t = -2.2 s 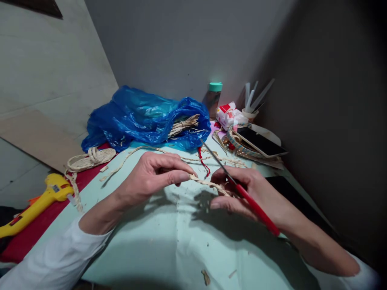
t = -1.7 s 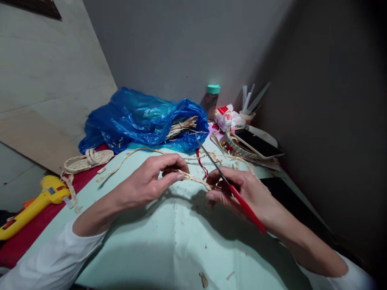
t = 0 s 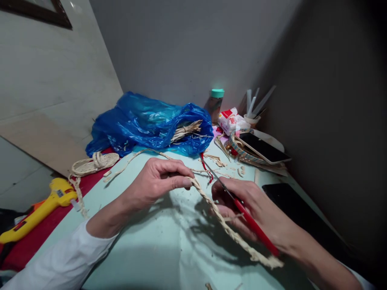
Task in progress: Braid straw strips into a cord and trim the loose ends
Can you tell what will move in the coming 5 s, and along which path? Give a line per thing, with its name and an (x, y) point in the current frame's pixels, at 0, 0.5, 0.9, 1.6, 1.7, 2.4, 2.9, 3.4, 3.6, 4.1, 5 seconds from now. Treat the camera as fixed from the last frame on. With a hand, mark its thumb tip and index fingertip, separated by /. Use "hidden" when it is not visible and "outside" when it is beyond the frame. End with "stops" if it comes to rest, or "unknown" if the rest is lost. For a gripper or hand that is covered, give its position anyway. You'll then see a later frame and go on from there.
red-handled scissors: (236, 202) (224, 207) (221, 208) (225, 213) (225, 213) (223, 208) (247, 190) (246, 201) (245, 196) (244, 196) (245, 190)
braided straw cord: (207, 199) (209, 205) (209, 206) (210, 203) (210, 203) (213, 211) (215, 209) (210, 200) (206, 189) (206, 194) (209, 200)
left hand: (196, 182)/(197, 182) (192, 179)/(194, 177) (195, 176)/(197, 176) (193, 179)/(198, 180) (192, 179)/(199, 181) (196, 178)/(202, 181) (202, 191)/(206, 193) (199, 186)/(208, 186) (202, 191)/(207, 185) (196, 188)/(192, 197) (202, 193)/(202, 198)
right hand: (212, 207)/(228, 208) (211, 215)/(223, 212) (211, 210)/(221, 213) (212, 213)/(225, 219) (214, 213)/(226, 218) (214, 204)/(219, 207) (219, 197)/(220, 203) (220, 216)/(219, 214) (221, 202)/(226, 202) (217, 204)/(216, 195) (216, 202)/(217, 194)

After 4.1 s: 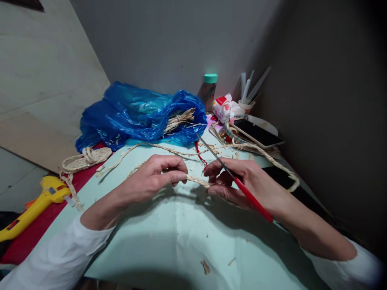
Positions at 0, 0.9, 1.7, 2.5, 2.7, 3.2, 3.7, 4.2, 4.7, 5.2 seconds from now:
red-handled scissors: (235, 179) (235, 173) (220, 184) (218, 187) (218, 188) (222, 188) (221, 185) (226, 183) (233, 183) (240, 174)
braided straw cord: (197, 180) (201, 185) (187, 166) (191, 172) (191, 172) (190, 169) (190, 166) (197, 174) (200, 183) (203, 185)
left hand: (187, 175)/(183, 184) (194, 179)/(193, 184) (180, 163)/(180, 164) (189, 170)/(188, 170) (189, 171)/(188, 172) (186, 165)/(184, 165) (186, 166)/(185, 166) (188, 168)/(186, 168) (195, 178)/(194, 181) (193, 177)/(193, 179)
right hand: (209, 188)/(208, 181) (207, 186)/(209, 179) (202, 196)/(211, 175) (203, 201)/(208, 181) (204, 201)/(211, 184) (207, 194)/(220, 189) (209, 189)/(217, 183) (213, 185)/(219, 187) (204, 194)/(213, 189) (214, 181)/(225, 181)

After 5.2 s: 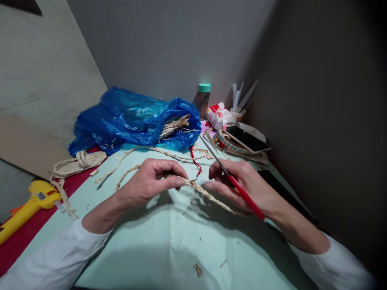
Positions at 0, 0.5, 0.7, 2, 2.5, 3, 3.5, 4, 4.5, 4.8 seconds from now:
red-handled scissors: (230, 177) (218, 190) (218, 190) (216, 189) (232, 174) (224, 181) (218, 186) (219, 186) (224, 178) (224, 180)
left hand: (188, 180)/(187, 182) (180, 172)/(179, 171) (179, 172)/(179, 171) (183, 176)/(182, 174) (184, 173)/(190, 173) (190, 179)/(195, 180) (191, 183)/(185, 187) (192, 181)/(188, 190) (187, 178)/(186, 184) (188, 182)/(190, 185)
right hand: (207, 184)/(217, 184) (216, 196)/(219, 196) (214, 191)/(218, 192) (219, 183)/(220, 192) (206, 183)/(208, 185) (199, 190)/(204, 189) (198, 188)/(205, 189) (196, 191)/(203, 187) (199, 193)/(203, 184) (199, 193)/(203, 183)

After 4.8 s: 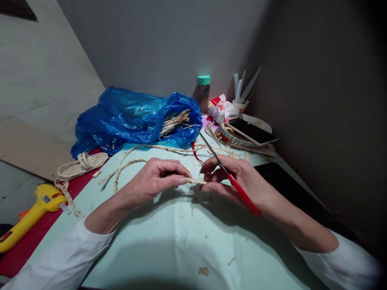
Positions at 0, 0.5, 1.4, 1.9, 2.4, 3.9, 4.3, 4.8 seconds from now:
red-handled scissors: (229, 175) (224, 177) (227, 171) (228, 171) (234, 185) (216, 185) (216, 185) (216, 188)
braided straw cord: (196, 181) (195, 183) (198, 184) (201, 186) (204, 191) (177, 167) stops
left hand: (190, 179)/(192, 182) (192, 182)/(191, 188) (193, 181)/(200, 183) (195, 185)/(203, 187) (192, 181)/(196, 186) (178, 168)/(179, 174) (179, 166)/(179, 174) (176, 161)/(181, 174)
right hand: (202, 190)/(206, 179) (200, 187)/(204, 179) (203, 190)/(204, 181) (205, 189)/(209, 180) (216, 201)/(213, 191) (198, 204)/(215, 186) (203, 199)/(216, 185) (206, 190)/(218, 187)

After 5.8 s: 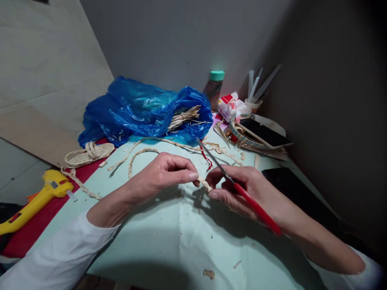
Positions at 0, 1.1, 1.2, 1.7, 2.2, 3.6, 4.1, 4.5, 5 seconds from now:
red-handled scissors: (234, 184) (225, 186) (226, 186) (224, 190) (236, 189) (238, 187) (235, 185) (235, 186) (230, 186)
braided straw cord: (203, 183) (190, 171) (191, 172) (190, 171) (205, 176) (204, 186) (203, 183) (204, 181) (200, 173)
left hand: (199, 173)/(199, 184) (190, 167)/(191, 176) (190, 167)/(191, 176) (191, 169)/(193, 180) (194, 170)/(196, 183) (194, 179)/(195, 180) (197, 176)/(199, 177) (200, 177)/(199, 175) (189, 165)/(195, 168)
right hand: (210, 194)/(214, 191) (209, 199)/(222, 185) (209, 199)/(222, 186) (218, 188)/(224, 189) (218, 183)/(228, 190) (213, 200)/(217, 196) (210, 201)/(217, 191) (210, 204)/(218, 193) (205, 195)/(215, 195)

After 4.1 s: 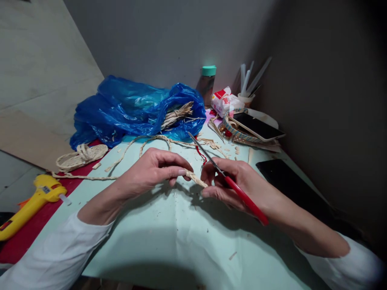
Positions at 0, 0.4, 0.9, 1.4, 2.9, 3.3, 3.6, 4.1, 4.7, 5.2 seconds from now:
red-handled scissors: (227, 179) (227, 179) (223, 180) (227, 182) (226, 200) (224, 195) (232, 176) (249, 156) (230, 167) (224, 174)
braided straw cord: (196, 179) (197, 177) (192, 169) (190, 178) (189, 185) (190, 182) (194, 171) (203, 160) (196, 168) (184, 162)
left hand: (190, 172)/(193, 173) (193, 172)/(192, 170) (181, 161)/(187, 164) (172, 166)/(177, 173) (170, 172)/(172, 180) (170, 173)/(173, 179) (171, 164)/(181, 166) (186, 160)/(194, 163) (186, 164)/(190, 171) (181, 157)/(179, 167)
right hand: (203, 195)/(210, 186) (203, 198)/(211, 188) (198, 190)/(209, 189) (191, 209)/(202, 190) (196, 221)/(223, 209) (196, 209)/(223, 208) (205, 191)/(210, 187) (221, 160)/(227, 170) (207, 171)/(213, 178) (211, 179)/(215, 174)

